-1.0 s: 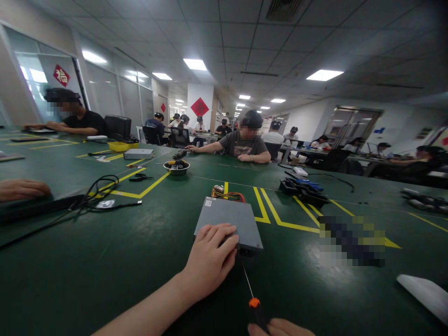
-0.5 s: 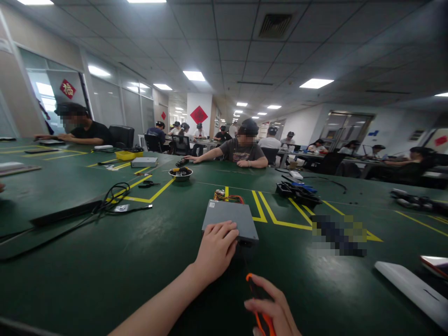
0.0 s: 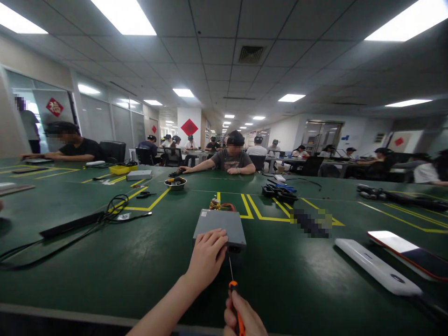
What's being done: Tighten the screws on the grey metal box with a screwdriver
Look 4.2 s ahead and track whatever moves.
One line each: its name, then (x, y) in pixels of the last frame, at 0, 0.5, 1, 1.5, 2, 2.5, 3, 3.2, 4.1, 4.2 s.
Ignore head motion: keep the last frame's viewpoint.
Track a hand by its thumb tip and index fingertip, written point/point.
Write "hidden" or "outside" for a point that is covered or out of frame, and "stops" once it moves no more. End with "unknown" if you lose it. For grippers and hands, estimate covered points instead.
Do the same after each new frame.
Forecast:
orange and black screwdriver: (233, 286) (231, 292) (231, 291) (232, 290) (247, 294) stops
right hand: (231, 290)/(226, 303) (235, 292)/(221, 302) (238, 295)/(222, 296) (238, 292)/(220, 291) (255, 299)/(235, 296) (256, 295)/(242, 299) (258, 293)/(244, 298) (259, 293)/(243, 293) (257, 295)/(241, 292) (255, 295)/(240, 293)

